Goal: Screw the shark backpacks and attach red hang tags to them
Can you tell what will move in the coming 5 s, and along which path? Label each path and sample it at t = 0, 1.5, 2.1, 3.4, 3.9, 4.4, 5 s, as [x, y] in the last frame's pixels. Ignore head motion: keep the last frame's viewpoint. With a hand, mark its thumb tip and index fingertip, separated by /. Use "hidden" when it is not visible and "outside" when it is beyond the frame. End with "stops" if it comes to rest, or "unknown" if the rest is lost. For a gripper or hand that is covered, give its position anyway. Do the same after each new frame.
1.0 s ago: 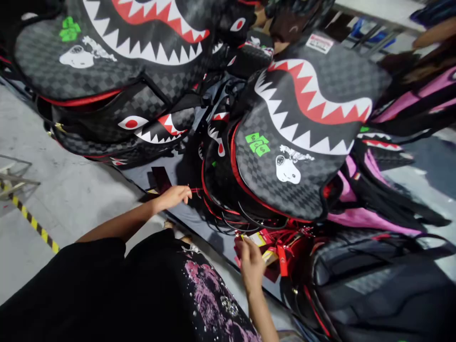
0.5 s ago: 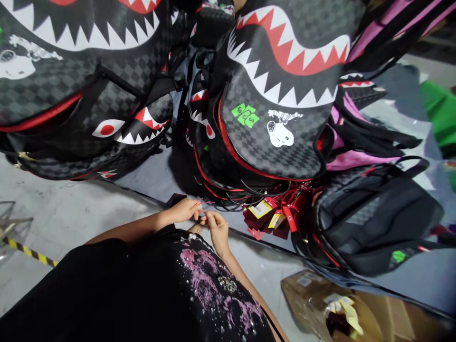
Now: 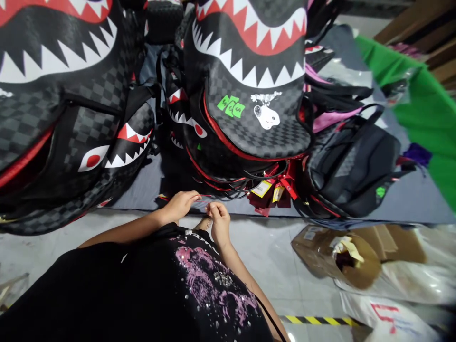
red hang tag with yellow label: [170, 198] hidden [199, 214] [202, 206] [198, 210] [204, 206] [205, 209]
left hand: [198, 196]/[203, 200] [205, 195]/[208, 194] [211, 203]/[212, 200] [203, 196]/[203, 196] [198, 197]/[198, 196] [209, 196]/[210, 197] [206, 196]/[211, 197]
right hand: [214, 203]/[212, 205] [220, 201]/[217, 195] [228, 196]/[227, 199] [218, 195]/[217, 196] [219, 194]/[217, 196] [217, 197]/[215, 199] [216, 196]/[214, 198]

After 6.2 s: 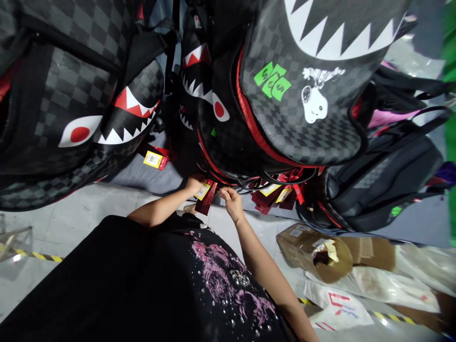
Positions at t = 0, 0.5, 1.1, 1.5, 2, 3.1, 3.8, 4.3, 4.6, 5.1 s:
red hang tag with yellow label: [205, 196] [206, 201] [214, 196] [216, 198] [218, 202] [214, 201] [217, 204] [214, 203] [207, 201] [204, 205]
left hand: [204, 181]/[206, 180] [205, 188]/[207, 186] [203, 185]/[203, 186] [222, 184]/[221, 188] [222, 184]/[221, 185] [215, 188]/[218, 191] [217, 193]/[216, 194] stops

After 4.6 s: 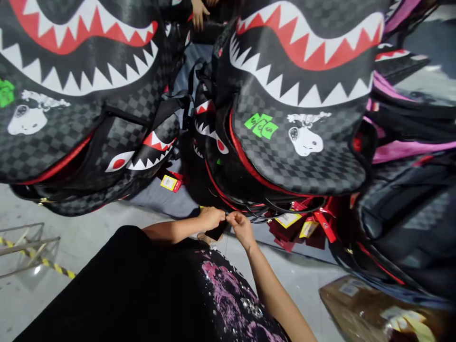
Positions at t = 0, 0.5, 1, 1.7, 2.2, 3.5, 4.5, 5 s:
red hang tag with yellow label: hidden hidden hidden hidden hidden hidden [212, 220] [221, 210]
left hand: [225, 219]/[224, 220] [225, 220]/[225, 219] [225, 219]/[225, 218] [225, 219]/[224, 218] [215, 211]/[219, 206] [204, 190]/[208, 193] [221, 219]/[228, 207] [225, 210]/[226, 209]
right hand: [226, 215]/[229, 219] [225, 215]/[229, 218] [226, 213]/[229, 217] [226, 215]/[229, 218] [231, 216]/[232, 217] [232, 212]/[234, 208] [255, 213]/[254, 214] [236, 215]/[228, 210]

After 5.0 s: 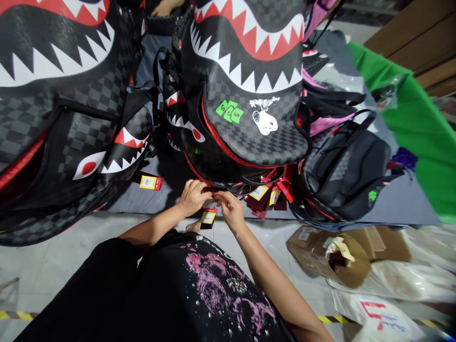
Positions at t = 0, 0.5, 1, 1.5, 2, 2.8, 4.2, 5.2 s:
left hand: [210, 196]/[211, 195] [212, 195]/[213, 198] [210, 197]/[212, 198] [209, 198]/[210, 200] [208, 198]/[208, 200] [209, 199]/[210, 200] [208, 199]/[208, 200] [169, 182]/[171, 180]
right hand: [221, 198]/[213, 196] [218, 196]/[214, 197] [216, 198]/[211, 200] [216, 198]/[211, 200] [213, 197]/[211, 201] [211, 196]/[211, 197] [211, 196]/[212, 198] [215, 198]/[212, 195]

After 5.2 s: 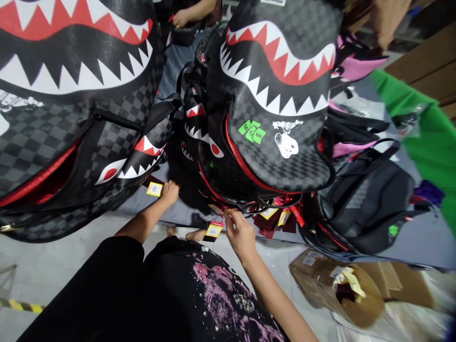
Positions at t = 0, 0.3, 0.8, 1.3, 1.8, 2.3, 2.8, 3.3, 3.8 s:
red hang tag with yellow label: [155, 189] [153, 195] [170, 203] [227, 230] [211, 217] [239, 211] [279, 228] [266, 218] [263, 216]
left hand: [178, 189]/[180, 188] [176, 188]/[178, 187] [208, 180]/[214, 179] [227, 202]/[232, 187] [215, 199]/[217, 188] [219, 190]/[223, 191] [235, 190]/[236, 194] [233, 194]/[232, 198] [235, 193]/[231, 198]
right hand: [227, 215]/[224, 210] [232, 192]/[235, 179] [238, 198]/[239, 189] [262, 199]/[258, 192] [254, 195]/[253, 191] [239, 199]/[232, 203] [251, 197]/[243, 195] [243, 198]/[238, 199] [242, 199]/[237, 198]

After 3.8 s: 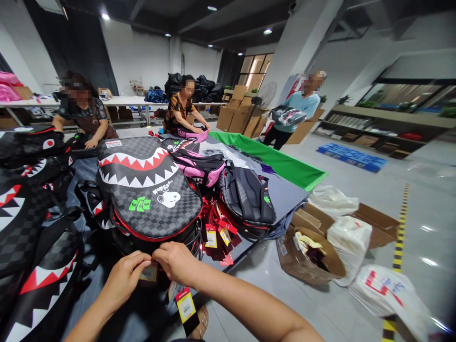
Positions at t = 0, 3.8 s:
pink backpack with black straps: [199, 165] [211, 131]
right hand: [158, 261]/[156, 262] [207, 143]/[206, 145]

